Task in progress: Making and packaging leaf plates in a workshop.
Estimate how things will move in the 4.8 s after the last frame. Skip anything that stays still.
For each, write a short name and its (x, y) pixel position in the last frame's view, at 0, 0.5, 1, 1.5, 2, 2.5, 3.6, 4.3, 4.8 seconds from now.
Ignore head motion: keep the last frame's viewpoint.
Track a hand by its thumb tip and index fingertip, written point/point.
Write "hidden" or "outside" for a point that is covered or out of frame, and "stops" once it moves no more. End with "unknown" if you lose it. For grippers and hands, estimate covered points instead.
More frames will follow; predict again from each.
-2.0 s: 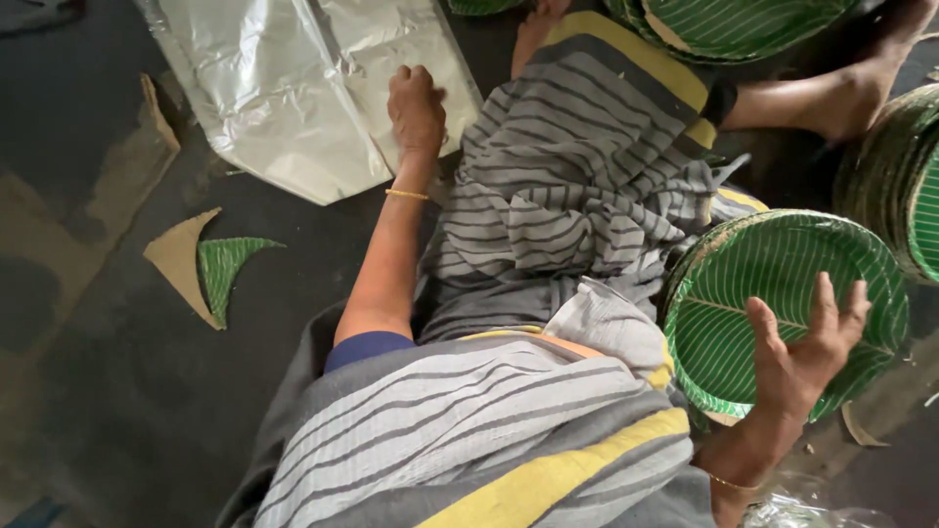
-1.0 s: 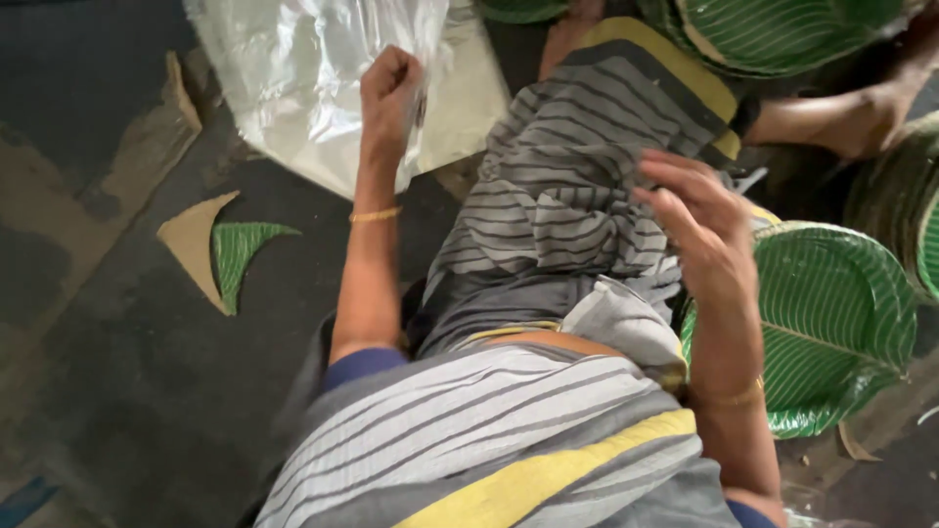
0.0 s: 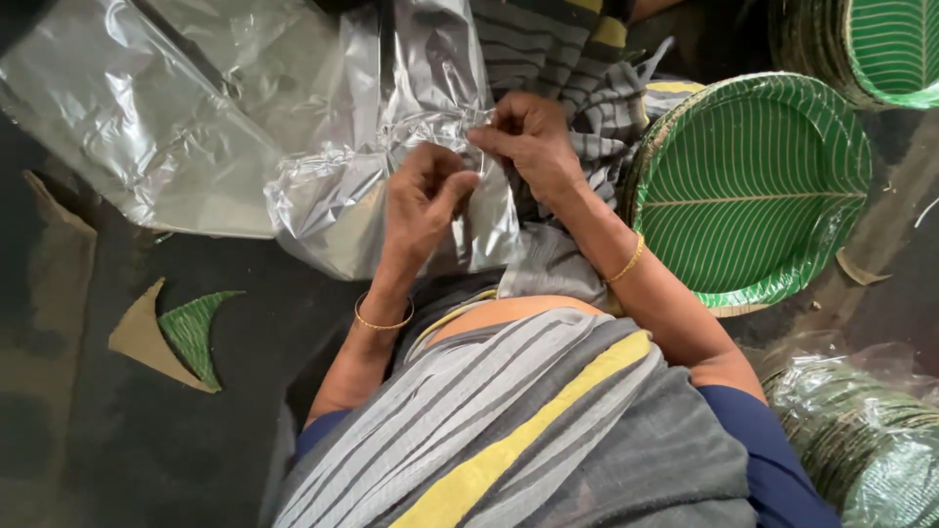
stack of green leaf plates: (751, 195) (751, 195) (751, 195) (751, 195) (751, 195) (751, 195) (751, 195) (772, 188) (782, 191)
clear plastic bag: (403, 139) (410, 127) (469, 119) (473, 113) (527, 139) (686, 38) (842, 3) (854, 38) (796, 61)
loose clear plastic bags: (169, 132) (179, 123) (210, 111) (275, 152) stops
left hand: (470, 177)/(460, 174) (433, 143)/(425, 139) (112, 150)/(106, 140) (365, 141)/(343, 139) (454, 79)/(459, 70) (769, 121)/(811, 55) outside (672, 40)/(689, 19) (736, 66)/(711, 50)
right hand: (473, 135)/(491, 134) (478, 134)/(480, 139) (548, 115)/(552, 108) (567, 111)/(573, 116) (606, 132)/(605, 144) (734, 124)/outside unknown

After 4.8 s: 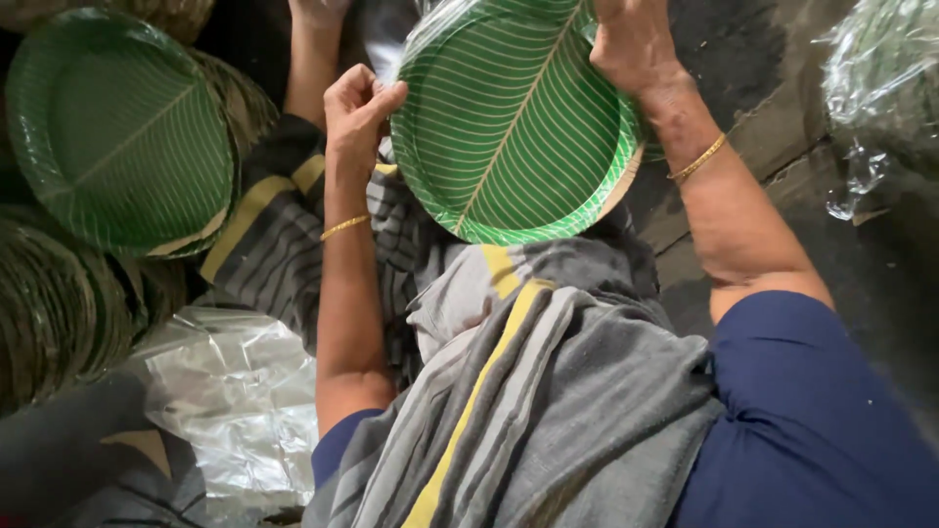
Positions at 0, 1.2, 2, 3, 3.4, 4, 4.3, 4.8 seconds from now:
stack of green leaf plates: (516, 114) (635, 94) outside hidden hidden hidden hidden hidden
clear plastic bag: (418, 37) (590, 92) outside hidden hidden hidden hidden hidden
bunch of green leaf plates: outside outside outside outside (429, 98) (516, 139) (498, 133) (480, 133)
green leaf plate: hidden hidden hidden outside (457, 85) outside (615, 28) (488, 113)
left hand: (402, 85)/(377, 101) (461, 190)/(445, 191) (445, 76)/(428, 70) (234, 34)/(248, 48) (494, 194)/(482, 206) (402, 201)/(412, 186) (384, 164)/(391, 131) (317, 94)/(293, 71)
right hand: (618, 17)/(608, 3) (691, 132)/(723, 99) outside (514, 157)/(501, 133) (494, 153)/(470, 30) outside (719, 64)/outside (611, 134)/(576, 90)

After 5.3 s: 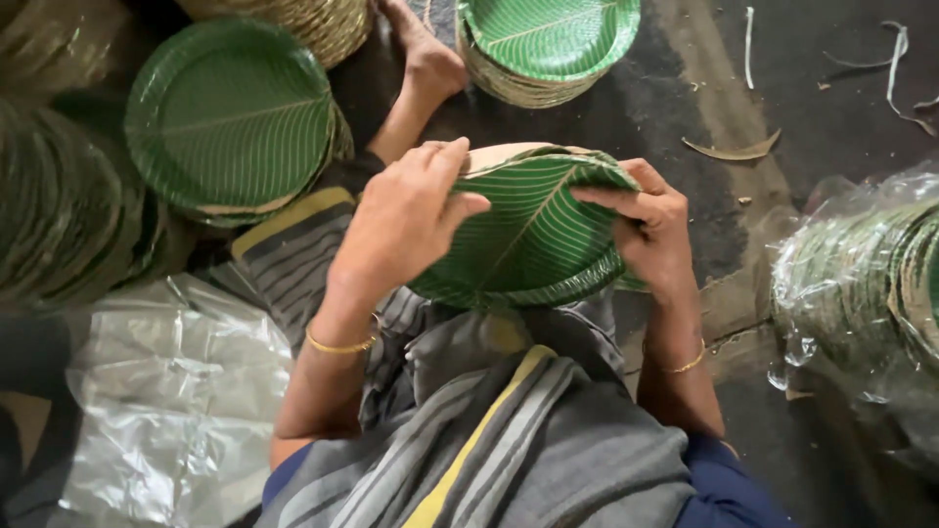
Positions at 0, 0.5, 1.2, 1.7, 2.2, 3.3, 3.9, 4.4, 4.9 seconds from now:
bunch of green leaf plates: (521, 227) (520, 259) (532, 253) (514, 209) (555, 196) (554, 159) (551, 166) (565, 162) (546, 166)
green leaf plate: (521, 230) (511, 266) (514, 261) (511, 209) (552, 195) hidden hidden hidden hidden
green leaf plate: (230, 117) (230, 117) (230, 117) (230, 117) (237, 73) (591, 146) (591, 152) (612, 143) (584, 149)
left hand: (486, 202)/(464, 144) (480, 221)/(454, 227) (493, 238)/(462, 198) (314, 154)/(295, 137) (286, 121)/(283, 119) (613, 229)/(601, 155) (617, 210)/(597, 138) (605, 224)/(599, 151) (576, 184)/(556, 129)
right hand: (619, 226)/(576, 190) (574, 264)/(560, 232) (584, 200)/(546, 200) (600, 212)/(581, 181) (631, 221)/(626, 179) (649, 185)/(664, 168) (647, 187)/(641, 193) (633, 209)/(672, 171) (601, 212)/(599, 184)

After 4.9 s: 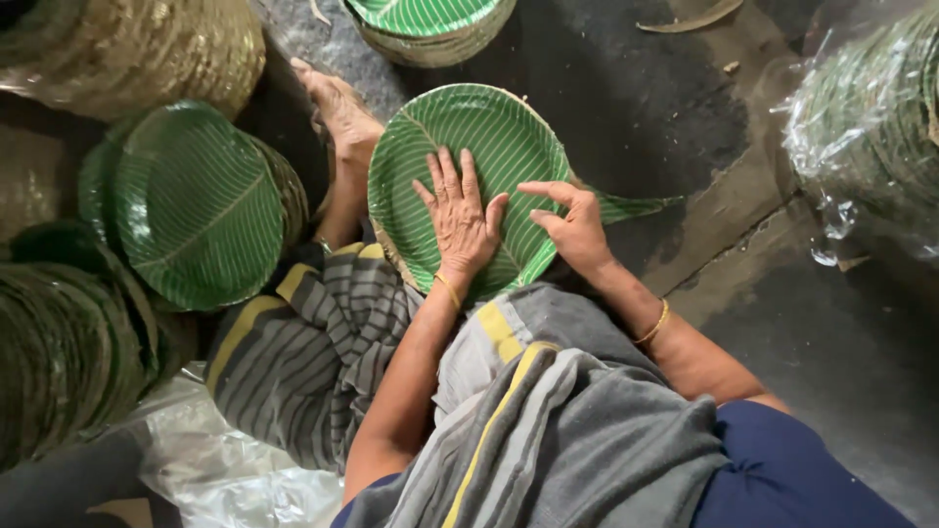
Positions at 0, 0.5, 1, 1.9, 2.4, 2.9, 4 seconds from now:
bunch of green leaf plates: (469, 191) (435, 199) (443, 195) (465, 175) (488, 179) (476, 178) (457, 223)
green leaf plate: (469, 188) (484, 173) (508, 163) (519, 179) (526, 188) hidden hidden
green leaf plate: (428, 9) outside (489, 2) (415, 193) (428, 185) (474, 168) (453, 225)
left hand: (506, 195)/(465, 152) (481, 53)/(475, 25) (479, 82)/(494, 70) (457, 254)/(452, 260) (429, 317)/(436, 304) (489, 301)/(492, 284) outside
right hand: (536, 216)/(523, 190) (505, 218)/(498, 191) (515, 217)/(510, 192) (465, 248)/(464, 201) (572, 171)/(550, 164) (579, 186)/(565, 167) (553, 250)/(533, 230)

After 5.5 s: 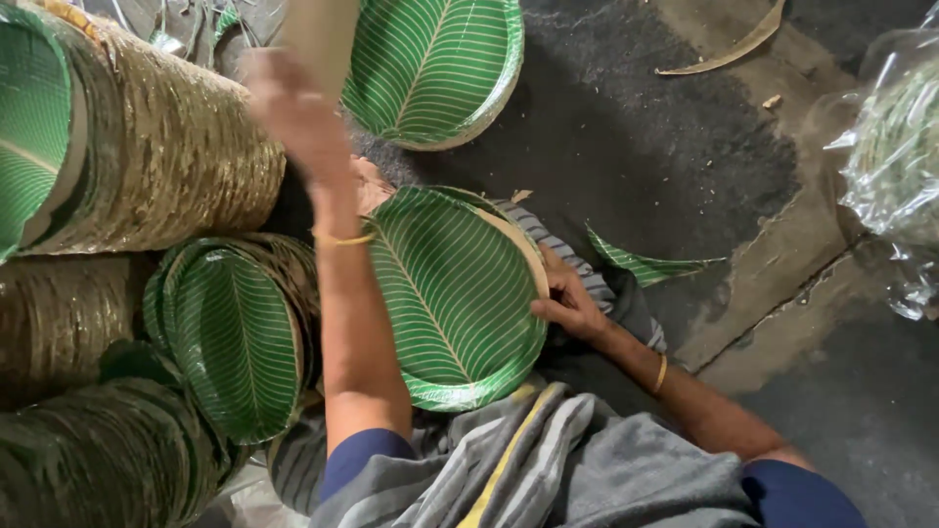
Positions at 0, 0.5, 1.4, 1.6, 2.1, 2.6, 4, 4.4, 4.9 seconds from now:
bunch of green leaf plates: (448, 301) (442, 295) (446, 310) (466, 305) (461, 259) (399, 321) (368, 354) (356, 381) (366, 375)
green leaf plate: (315, 44) (437, 285) (445, 309) (465, 304) hidden hidden hidden hidden hidden
green leaf plate: (430, 59) (430, 59) (387, 37) (363, 204) (456, 263) (378, 323) hidden hidden hidden
left hand: (302, 66)/(307, 54) (484, 386)/(475, 329) (371, 82)/(355, 94) (421, 306)/(416, 311) (538, 400)/(531, 396) (493, 419)/(459, 381) (361, 447)/(357, 439) (392, 444)/(380, 435) (405, 429)/(398, 421)
right hand: (536, 308)/(515, 291) (530, 291)/(516, 286) (540, 295)/(525, 288) (553, 282)/(534, 273) (577, 237)/(561, 231) (457, 314)/(458, 290) (419, 387)/(393, 322) (409, 454)/(378, 353) (419, 459)/(392, 351)

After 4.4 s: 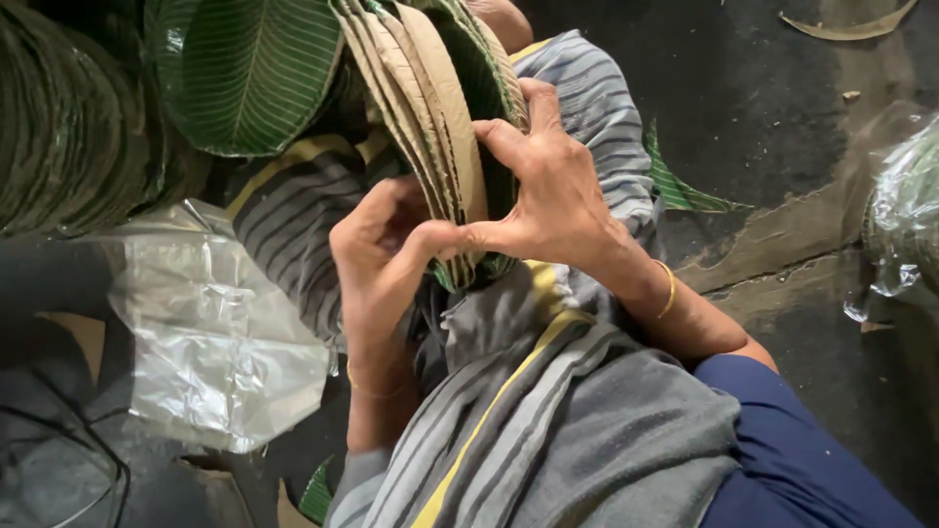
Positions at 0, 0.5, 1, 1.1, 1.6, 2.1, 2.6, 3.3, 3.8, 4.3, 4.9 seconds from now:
bunch of green leaf plates: (440, 132) (456, 131) (454, 135) (455, 136) (432, 149) (465, 140) (651, 91) (635, 102) (641, 110) (662, 92) (663, 90)
left hand: (445, 218)/(436, 202) (467, 209)/(465, 197) (448, 211)/(443, 216) (437, 217)/(436, 218) (361, 244)/(360, 222) (453, 212)/(431, 203) (512, 166)/(550, 139) (547, 104)/(544, 89) (582, 14)/(571, 12) (558, 99)/(541, 96) (584, 21)/(559, 36)
right hand: (450, 239)/(474, 120) (459, 248)/(489, 126) (468, 228)/(488, 134) (475, 220)/(487, 132) (477, 204)/(480, 136) (567, 158)/(547, 65) (843, 74)/(796, 45) (717, 113)/(725, 89) (554, 148)/(617, 63) (593, 127)/(633, 38) (570, 174)/(595, 71)

